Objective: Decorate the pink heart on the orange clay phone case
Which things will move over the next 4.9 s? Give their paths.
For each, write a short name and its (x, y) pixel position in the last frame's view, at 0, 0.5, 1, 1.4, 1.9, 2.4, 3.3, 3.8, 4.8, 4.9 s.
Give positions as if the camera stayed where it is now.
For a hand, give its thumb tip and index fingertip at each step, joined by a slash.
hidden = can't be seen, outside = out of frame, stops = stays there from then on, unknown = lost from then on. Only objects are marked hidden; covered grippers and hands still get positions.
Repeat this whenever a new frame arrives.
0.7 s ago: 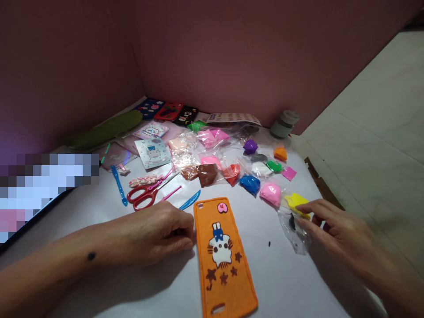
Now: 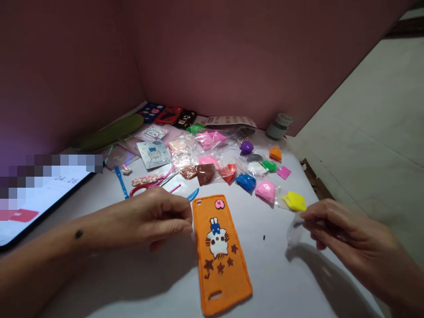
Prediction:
small clear zip bag of black clay: (298, 228) (279, 247) (271, 248) (259, 241) (253, 238) (252, 239) (255, 242) (253, 243) (258, 250) (258, 250)
right hand: (307, 228)/(302, 223) (304, 252)/(302, 250) (305, 279)/(291, 262) (274, 233)/(265, 237) (282, 233)/(285, 244) (276, 245)/(267, 247) (273, 256)/(280, 255) (274, 260)/(259, 239) (274, 261)/(262, 244) (274, 265)/(267, 244)

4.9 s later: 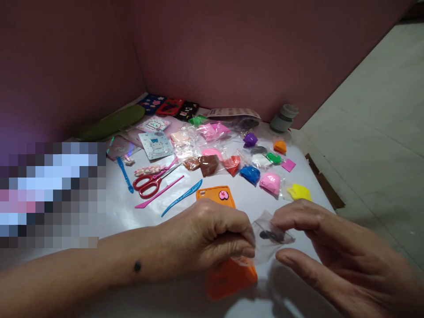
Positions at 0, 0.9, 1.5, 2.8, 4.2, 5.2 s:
small clear zip bag of black clay: (266, 238) (262, 239) (256, 234) (246, 238) (254, 235) (252, 258)
left hand: (253, 249)/(256, 258) (245, 244)/(248, 257) (247, 241)/(248, 257) (249, 218)/(246, 234) (246, 216)/(243, 228) (249, 239)/(249, 252)
right hand: (283, 252)/(276, 232) (275, 237)/(278, 239) (275, 233)/(265, 229) (262, 223)/(265, 239) (262, 222)/(263, 224) (253, 235)/(260, 247)

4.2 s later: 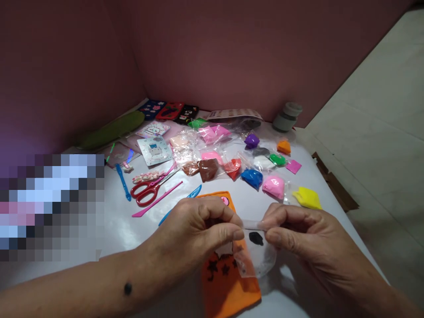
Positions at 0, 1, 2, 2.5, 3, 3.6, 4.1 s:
small clear zip bag of black clay: (256, 248) (253, 276) (257, 251) (255, 237) (260, 243) (260, 208) (260, 208)
clear bag of dark brown clay: (208, 169) (208, 169) (208, 169) (208, 169) (208, 169) (210, 168) (212, 153)
left hand: (245, 228)/(242, 240) (249, 254)/(249, 271) (243, 226)/(233, 243) (233, 212)/(224, 228) (238, 226)/(229, 240) (204, 167)/(204, 166) (221, 155)/(220, 160)
right hand: (264, 234)/(265, 236) (254, 249)/(263, 262) (262, 224)/(270, 240) (267, 209)/(269, 227) (266, 214)/(278, 237) (287, 185)/(282, 186) (264, 236)/(251, 240)

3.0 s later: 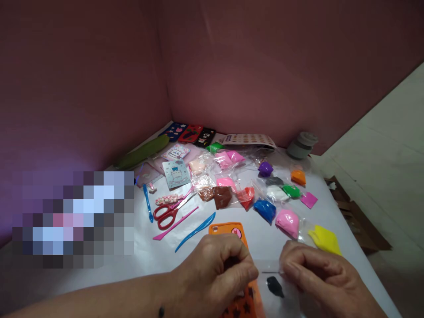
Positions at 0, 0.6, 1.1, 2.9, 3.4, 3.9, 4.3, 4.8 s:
small clear zip bag of black clay: (275, 288) (275, 248) (275, 248) (275, 248) (275, 248) (275, 248) (275, 248) hidden
clear bag of dark brown clay: (223, 196) (225, 195) (229, 182) hidden (297, 307) (288, 274) (281, 276) (281, 272)
left hand: (255, 271)/(246, 285) (222, 198)/(222, 196) (239, 190)/(238, 194) unknown
right hand: (283, 261)/(295, 288) (304, 228)/(299, 227) (280, 285)/(267, 287) unknown

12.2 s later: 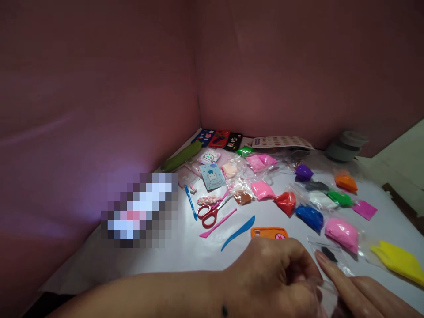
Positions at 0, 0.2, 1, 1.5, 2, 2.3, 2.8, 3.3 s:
clear bag of dark brown clay: (333, 302) (335, 297) (344, 299) (349, 317) outside outside outside outside
left hand: (313, 301)/(314, 291) (324, 311)/(320, 308) (323, 286)/(323, 293) (321, 289)/(324, 316) (322, 298)/outside (316, 294)/outside (312, 290)/(322, 314) (316, 267)/(312, 281)

